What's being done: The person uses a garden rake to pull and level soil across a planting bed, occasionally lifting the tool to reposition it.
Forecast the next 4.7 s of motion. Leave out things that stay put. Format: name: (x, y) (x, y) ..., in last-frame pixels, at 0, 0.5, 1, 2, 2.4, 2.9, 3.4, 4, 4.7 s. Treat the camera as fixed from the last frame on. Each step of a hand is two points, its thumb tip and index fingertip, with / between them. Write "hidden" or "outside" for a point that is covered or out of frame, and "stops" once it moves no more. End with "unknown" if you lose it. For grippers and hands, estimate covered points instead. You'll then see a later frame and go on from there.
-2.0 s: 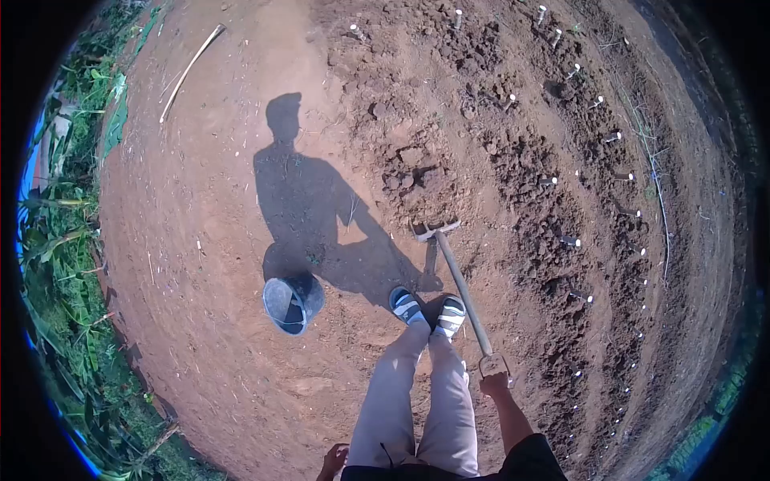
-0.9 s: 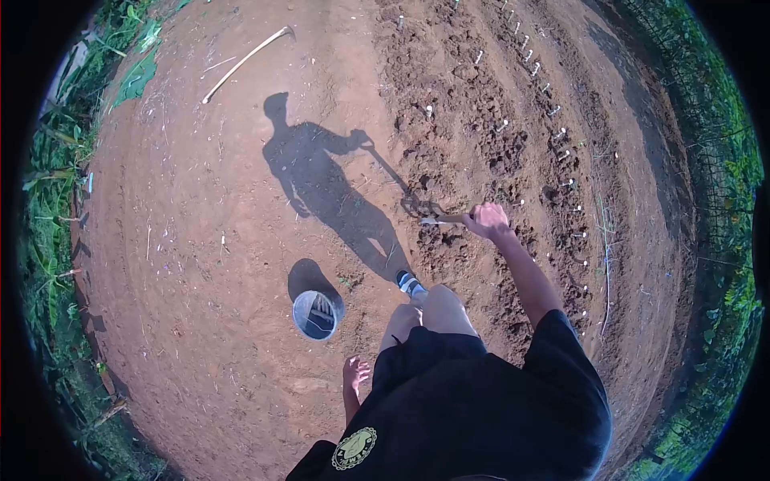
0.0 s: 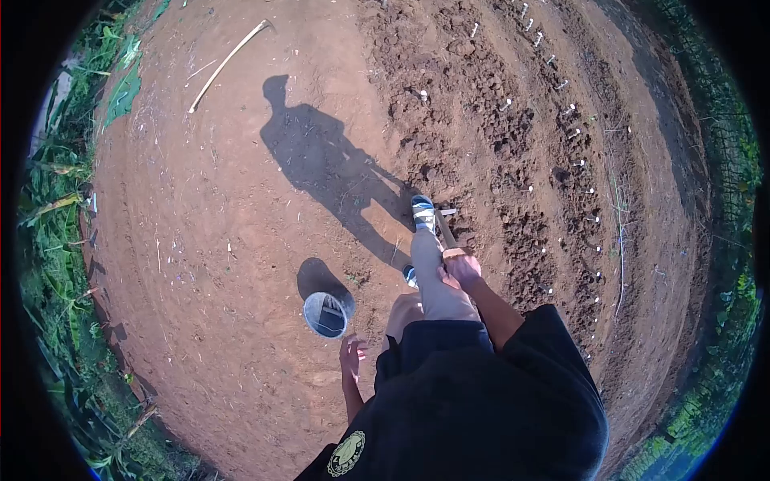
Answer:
wooden-handled garden fork: (449, 238) (454, 275) (447, 271) (481, 349) (483, 375) (481, 426) (491, 426) (498, 421) (487, 438)
left hand: (357, 342)/(357, 336) (369, 392)/(369, 389) (394, 390)/(395, 389) (382, 424)/(379, 419) (386, 418)/(386, 413) (369, 440)/(368, 434) (407, 459)/(407, 455) (405, 446)/(403, 441) (392, 436)/(383, 430)
right hand: (439, 268)/(450, 264) (455, 336)/(459, 337) (448, 339)/(450, 340) (478, 380)/(488, 370) (479, 401)/(487, 392) (481, 444)/(488, 436) (494, 442)/(499, 436) (505, 428)/(513, 421) (511, 446)/(518, 435)

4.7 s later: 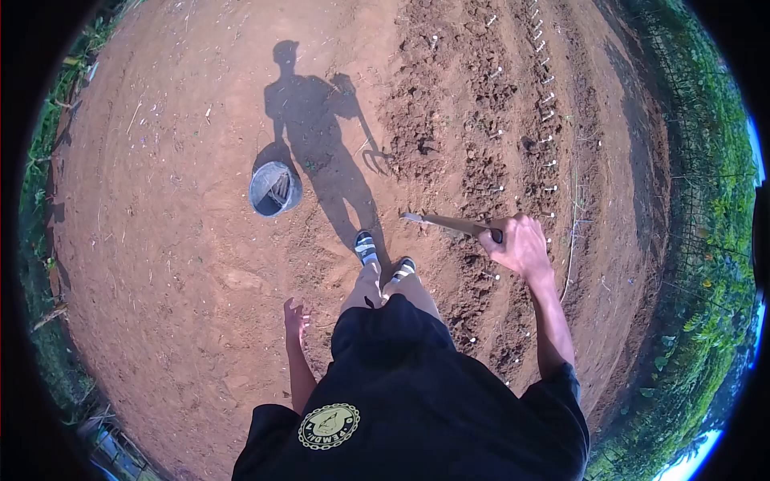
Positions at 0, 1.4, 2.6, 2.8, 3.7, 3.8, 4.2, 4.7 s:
wooden-handled garden fork: (454, 224) (457, 210) (430, 225) (426, 236) (391, 261) (390, 264) (417, 269) (474, 270)
left hand: (301, 306)/(292, 299) (338, 292)/(330, 285) (420, 253)/(423, 245) (416, 274)/(420, 263) (400, 267)/(397, 269) (399, 273)/(396, 274) (422, 254)/(419, 254) (428, 276)/(422, 288)
right hand: (490, 234)/(495, 230) (448, 227)/(454, 230) (427, 256)/(430, 252) (420, 279)/(423, 277) (372, 330)/(371, 332) (369, 333)/(369, 335) (401, 326)/(403, 322) (468, 306)/(476, 301)

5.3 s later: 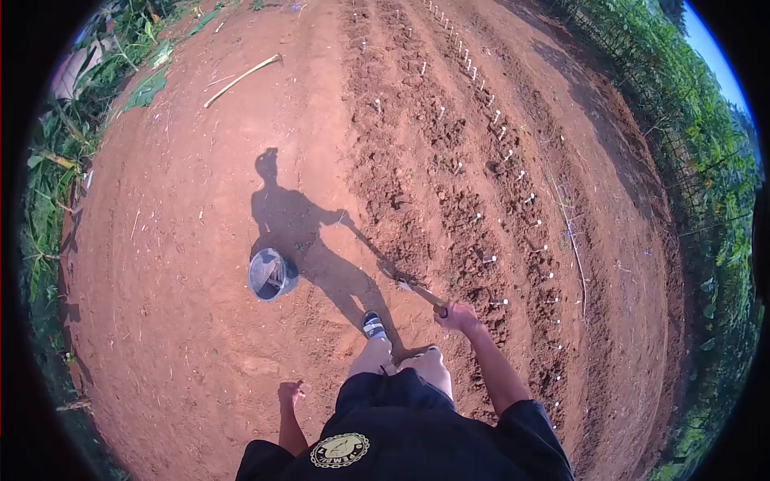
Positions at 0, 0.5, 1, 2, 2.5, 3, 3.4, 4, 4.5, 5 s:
wooden-handled garden fork: (427, 296) (414, 303) (417, 284) (426, 285) (437, 278) (424, 294) (424, 298) (429, 313) (422, 343) (422, 348)
left hand: (303, 380)/(302, 392) (305, 376)/(307, 378) (276, 373)/(267, 367) (291, 347)/(285, 343) (427, 287)/(414, 284) (429, 324)/(409, 313) (432, 315)/(429, 315) (430, 327)/(425, 327) (427, 365)/(416, 352) (432, 354)/(430, 357)
right hand: (436, 315)/(443, 310) (456, 302)/(459, 289) (437, 292)/(444, 286) (427, 302)/(435, 303) (429, 309)/(437, 313) (421, 325)/(429, 322) (419, 330)/(427, 329) (420, 351)/(427, 349) (421, 404)/(425, 402) (428, 410)/(432, 406)

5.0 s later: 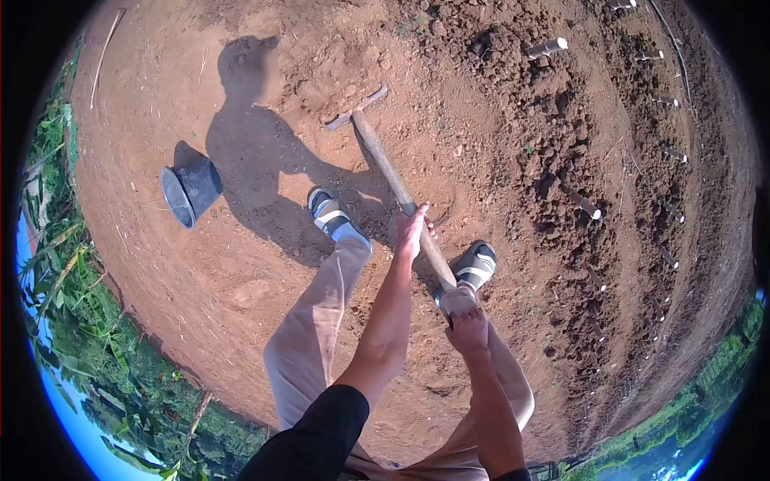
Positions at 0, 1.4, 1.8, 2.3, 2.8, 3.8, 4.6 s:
wooden-handled garden fork: (403, 198) hidden hidden hidden hidden (117, 456) (116, 465)
left hand: (426, 206)/(425, 214) (195, 410)/(204, 409) (193, 400)/(200, 396) (123, 395)/(133, 386) unknown

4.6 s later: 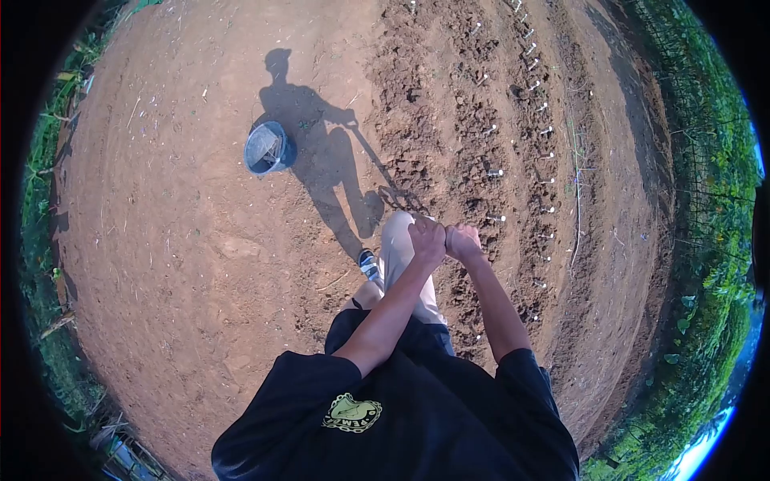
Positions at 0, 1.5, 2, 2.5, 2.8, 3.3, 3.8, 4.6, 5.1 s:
wooden-handled garden fork: (440, 233) (422, 203) (419, 238) (414, 259) (415, 259) (434, 252) (449, 279) (423, 306) (419, 265)
left hand: (438, 236)/(436, 231) (410, 217)/(412, 206) (402, 278)/(405, 264) (407, 323)/(412, 310) (415, 326)/(420, 313) (405, 323)/(408, 305) (376, 312)/(372, 296) (349, 314)/(344, 305) (424, 303)/(431, 273)
right hand: (444, 239)/(450, 235) (417, 221)/(420, 220) (406, 280)/(410, 275) (411, 327)/(412, 323) (420, 324)/(421, 324) (439, 314)/(442, 314) (453, 300)/(467, 297) (441, 311)/(453, 306) (422, 291)/(431, 285)

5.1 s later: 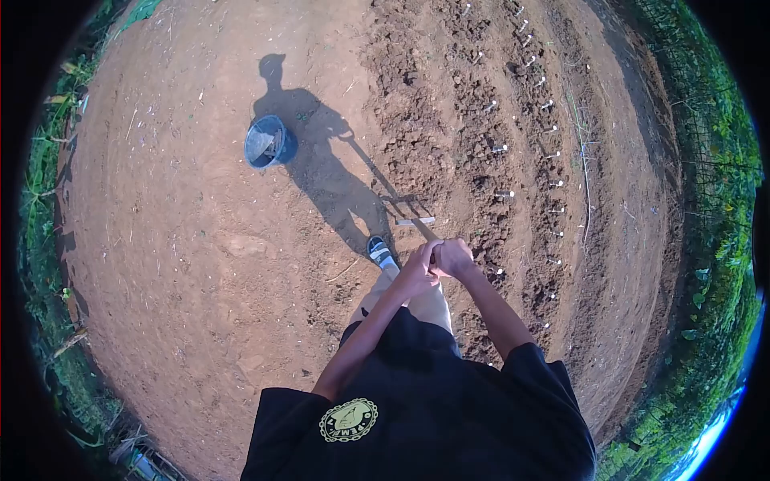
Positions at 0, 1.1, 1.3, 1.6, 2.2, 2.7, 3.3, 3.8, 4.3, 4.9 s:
wooden-handled garden fork: (428, 234) (436, 215) (437, 206) (431, 192) (429, 198) (431, 224) (431, 265) (420, 271) (433, 258) (409, 288)
left hand: (437, 274)/(442, 241) (443, 253)/(447, 212) (440, 232)/(437, 210) (432, 220)/(433, 204) (429, 203)/(427, 196) (433, 246)/(430, 240) (423, 318)/(426, 311) (423, 333)/(425, 324) (387, 320)/(384, 313) (324, 364)/(322, 359)
right hand: (434, 263)/(443, 257) (447, 246)/(448, 236) (446, 233)/(450, 223) (437, 223)/(439, 214) (437, 206)/(437, 199) (435, 256)/(439, 246) (430, 322)/(431, 320) (423, 339)/(425, 339) (440, 295)/(449, 291) (416, 302)/(431, 301)

